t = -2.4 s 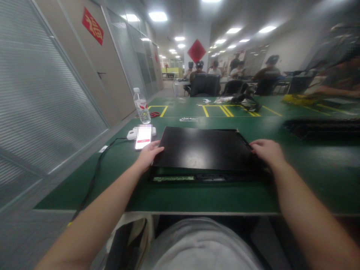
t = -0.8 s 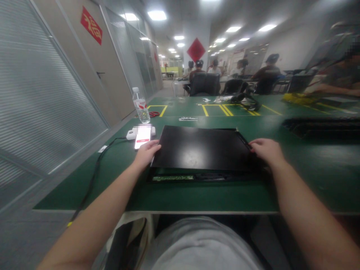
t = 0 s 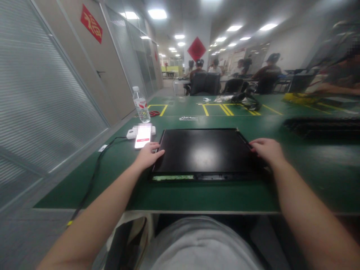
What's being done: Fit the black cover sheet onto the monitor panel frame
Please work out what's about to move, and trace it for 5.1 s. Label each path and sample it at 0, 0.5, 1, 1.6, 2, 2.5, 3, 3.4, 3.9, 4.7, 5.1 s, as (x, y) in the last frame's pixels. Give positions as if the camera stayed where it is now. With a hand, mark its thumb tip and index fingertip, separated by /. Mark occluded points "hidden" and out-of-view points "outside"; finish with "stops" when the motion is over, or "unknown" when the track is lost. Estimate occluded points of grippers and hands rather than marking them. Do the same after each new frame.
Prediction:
left hand: (166, 152)/(162, 150) (166, 153)/(162, 152) (165, 153)/(162, 151) (165, 153)/(162, 151) (165, 153)/(162, 151) (165, 154)/(165, 150) (172, 167)/(174, 153) (168, 174)/(176, 157) (166, 174)/(177, 157) (166, 173)/(176, 158) (169, 166)/(175, 155)

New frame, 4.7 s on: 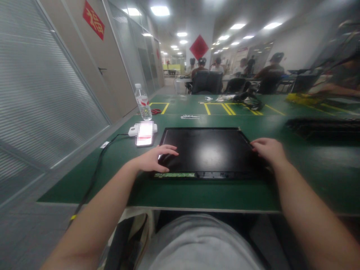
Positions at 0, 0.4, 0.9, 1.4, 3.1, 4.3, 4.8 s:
left hand: (167, 170)/(177, 156) (170, 164)/(176, 153) (162, 150)/(161, 142) (161, 149)/(161, 147) unknown

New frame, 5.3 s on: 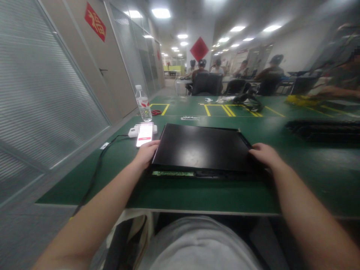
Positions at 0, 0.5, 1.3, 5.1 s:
black cover sheet: (204, 147) (204, 147) (204, 148) (263, 134)
left hand: (162, 147)/(163, 143) (159, 146)/(164, 141) (169, 147)/(165, 144) (170, 149)/(169, 151)
right hand: (250, 151)/(250, 149) (249, 151)/(250, 149) (249, 149)/(252, 143) (277, 145)/(286, 142)

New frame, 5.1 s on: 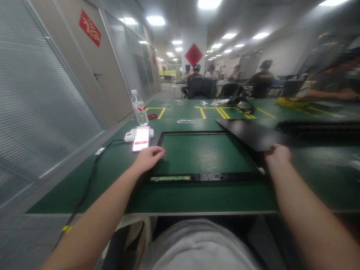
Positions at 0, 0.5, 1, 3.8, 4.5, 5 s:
black cover sheet: (256, 135) (260, 136) (263, 136) (207, 146) (189, 143) (195, 145)
left hand: (166, 153)/(165, 154) (166, 153)/(166, 154) (165, 154)/(166, 155) (154, 145)/(155, 142) (145, 142)/(149, 137) (154, 146)/(159, 140)

